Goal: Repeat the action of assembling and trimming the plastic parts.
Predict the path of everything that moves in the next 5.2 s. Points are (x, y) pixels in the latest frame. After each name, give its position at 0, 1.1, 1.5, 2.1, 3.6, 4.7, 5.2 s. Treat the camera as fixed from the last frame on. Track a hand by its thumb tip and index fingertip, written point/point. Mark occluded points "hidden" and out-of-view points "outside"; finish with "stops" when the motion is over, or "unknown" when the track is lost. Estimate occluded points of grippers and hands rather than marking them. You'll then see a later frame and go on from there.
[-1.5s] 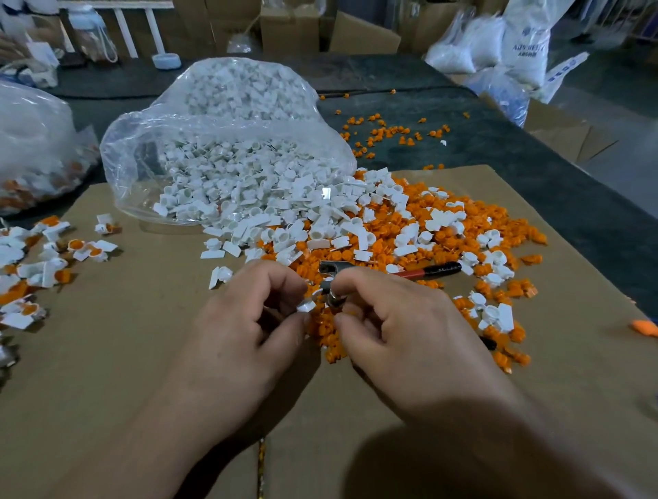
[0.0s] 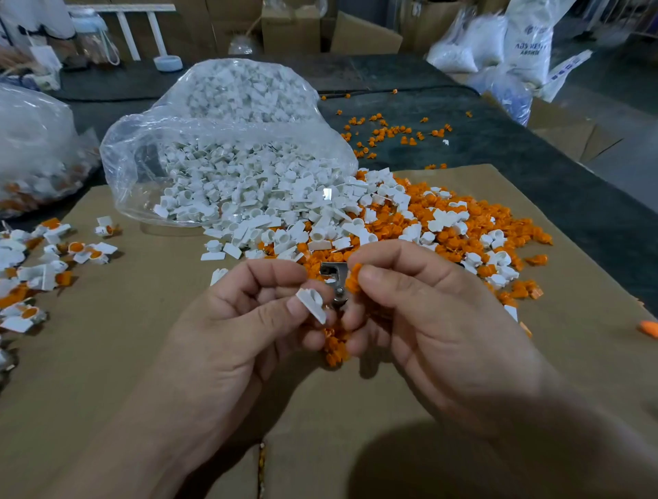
red and black handled cutting pliers: (335, 278) (335, 278) (335, 278) (335, 278) (335, 278) (370, 271) (357, 298)
white plastic socket part: (311, 305) (313, 305) (312, 300) (308, 300) (308, 308) (275, 279) (276, 278)
orange plastic insert: (353, 279) (351, 284) (348, 282) (326, 304) (319, 312) (289, 283) (291, 284)
left hand: (314, 312)/(304, 277) (307, 314)/(305, 322) (325, 333)/(311, 319) (331, 328)/(319, 300) (321, 331)/(317, 296) (288, 304)/(285, 275) (292, 302)/(289, 276)
right hand: (362, 275)/(340, 268) (350, 281)/(343, 303) (353, 278)/(340, 298) (331, 305)/(325, 309) (322, 323)/(305, 308) (384, 302)/(381, 270) (376, 325)/(356, 290)

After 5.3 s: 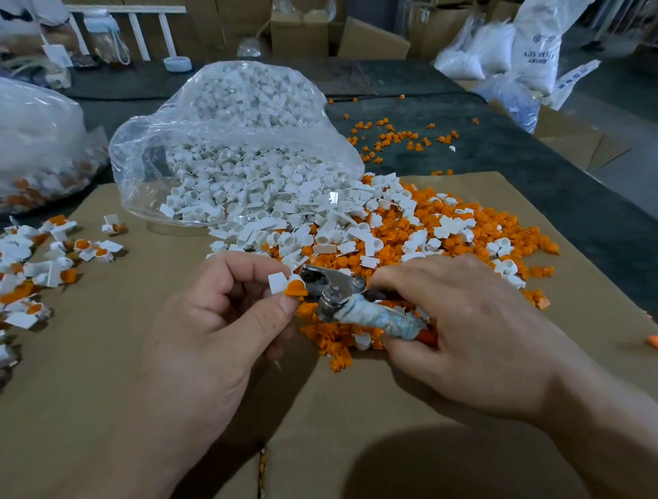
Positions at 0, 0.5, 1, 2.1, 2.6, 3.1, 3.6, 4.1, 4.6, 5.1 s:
red and black handled cutting pliers: (362, 303) (360, 306) (364, 313) (366, 314) (367, 308) (351, 285) stops
white plastic socket part: (281, 282) (285, 287) (291, 288) (289, 283) (300, 311) (325, 323) (332, 331) (329, 327) hidden hidden
orange plastic insert: (296, 288) (298, 294) (304, 299) (302, 295) (313, 318) (336, 325) (346, 328) (345, 324) hidden hidden
left hand: (299, 308)/(294, 279) (294, 308)/(294, 281) (292, 306)/(297, 281) (292, 303)/(300, 279) (301, 334)/(295, 337) (352, 361)/(333, 322) (365, 377)/(345, 314) (347, 359)/(347, 311) unknown
right hand: (381, 333)/(360, 296) (382, 334)/(357, 285) (375, 333)/(361, 320) (371, 335)/(391, 339) (352, 331)/(371, 289) (355, 347)/(342, 322) (340, 325)/(348, 343) (339, 324)/(339, 336) (295, 396)/(313, 327) (327, 340)/(317, 313)

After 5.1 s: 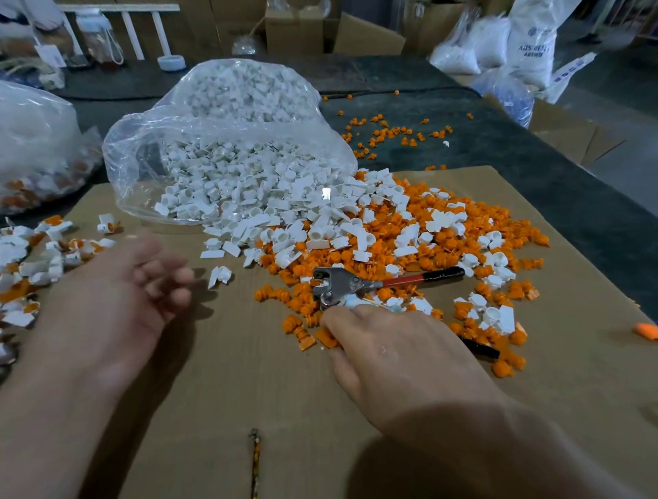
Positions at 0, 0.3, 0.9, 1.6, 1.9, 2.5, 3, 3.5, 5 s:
red and black handled cutting pliers: (366, 289) (366, 289) (366, 289) (366, 289) (366, 289) (366, 289) (366, 289) (360, 296) (347, 299)
white plastic socket part: (219, 276) (226, 275) (240, 295) (300, 295) (301, 296) (297, 299) (298, 311) (279, 299) (251, 279)
orange plastic insert: hidden hidden (350, 303) (340, 295) (335, 294) (323, 307) (320, 316) (305, 300) (282, 285)
left hand: (153, 238)/(167, 243) (214, 269)/(217, 263) (251, 293)/(239, 288) (297, 302)/(286, 304) (303, 317)/(306, 278) (308, 313)/(312, 301) (323, 334)/(322, 320) (303, 315)/(304, 297) (273, 300)/(278, 279)
right hand: (319, 333)/(310, 306) (334, 321)/(317, 321) (347, 300)/(331, 280) (339, 308)/(314, 282) (340, 300)/(316, 288) (323, 306)/(315, 316) (311, 315)/(293, 309) (364, 326)/(369, 261) (376, 331)/(347, 293)

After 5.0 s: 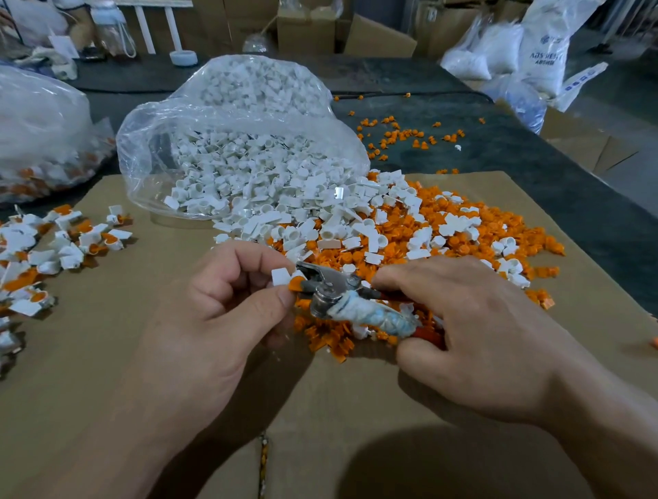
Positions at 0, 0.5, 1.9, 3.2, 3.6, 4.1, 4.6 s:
red and black handled cutting pliers: (362, 300) (364, 307) (370, 301) (345, 268) stops
white plastic socket part: (283, 276) (288, 279) (295, 305) (331, 319) (327, 314) hidden hidden
orange plastic insert: (296, 284) (299, 289) (308, 308) (346, 317) (344, 311) hidden hidden
left hand: (287, 298)/(293, 277) (288, 292)/(289, 276) (304, 319)/(301, 325) (342, 343)/(340, 294) (338, 353)/(326, 292) unknown
right hand: (392, 335)/(360, 295) (383, 334)/(370, 311) (360, 330)/(377, 274) (346, 310)/(344, 331) (343, 314)/(331, 307) (371, 292)/(370, 301) (329, 347)/(332, 288)

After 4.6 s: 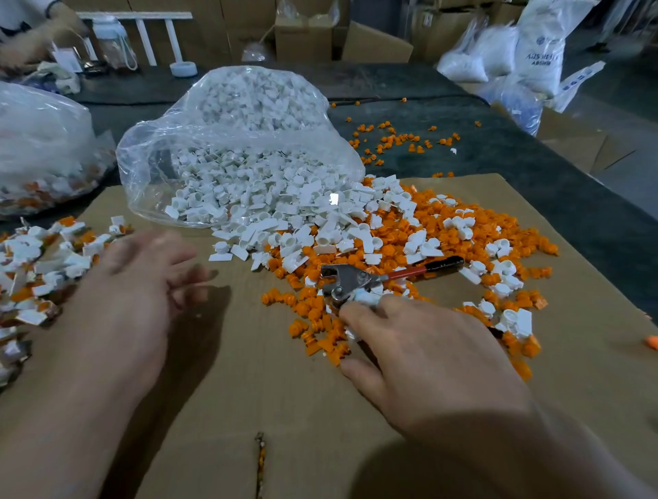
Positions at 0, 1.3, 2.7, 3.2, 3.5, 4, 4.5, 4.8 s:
white plastic socket part: hidden (321, 330) (319, 309) (321, 295) (322, 296) (313, 298) (319, 304) (321, 306)
orange plastic insert: hidden hidden (354, 297) (351, 295) (355, 288) (337, 304) (330, 311) (333, 313)
left hand: (171, 235)/(173, 229) (311, 332)/(330, 314) (351, 325)/(325, 290) (341, 314)/(326, 283) (322, 309)/(322, 290) (318, 312)/(314, 285) (330, 325)/(327, 293) (326, 324)/(333, 303)
right hand: (324, 350)/(326, 293) (345, 321)/(341, 312) (344, 309)/(328, 297) (350, 303)/(323, 287) (352, 296)/(337, 264) (341, 309)/(324, 302) (341, 309)/(327, 314) (336, 318)/(327, 322)

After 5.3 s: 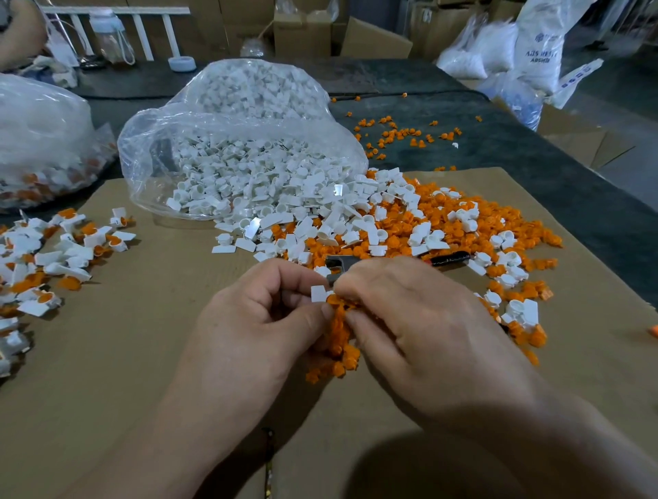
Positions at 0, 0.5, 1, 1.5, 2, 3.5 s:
red and black handled cutting pliers: (345, 263) (375, 280) (375, 259) (358, 278) (361, 289) (369, 296)
white plastic socket part: (320, 294) (301, 280) (283, 262) (279, 259) (290, 268) (296, 266)
orange plastic insert: (333, 300) (314, 288) (298, 267) (294, 264) (304, 276) (308, 275)
left hand: (338, 303)/(331, 284) (320, 308)/(313, 280) (297, 290)/(291, 259) (288, 278)/(289, 256) (293, 288)/(298, 266) (296, 278)/(300, 259)
right hand: (352, 306)/(332, 283) (401, 306)/(384, 249) (400, 293)/(382, 256) (380, 317)/(357, 270) (371, 318)/(354, 277) (356, 318)/(388, 316)

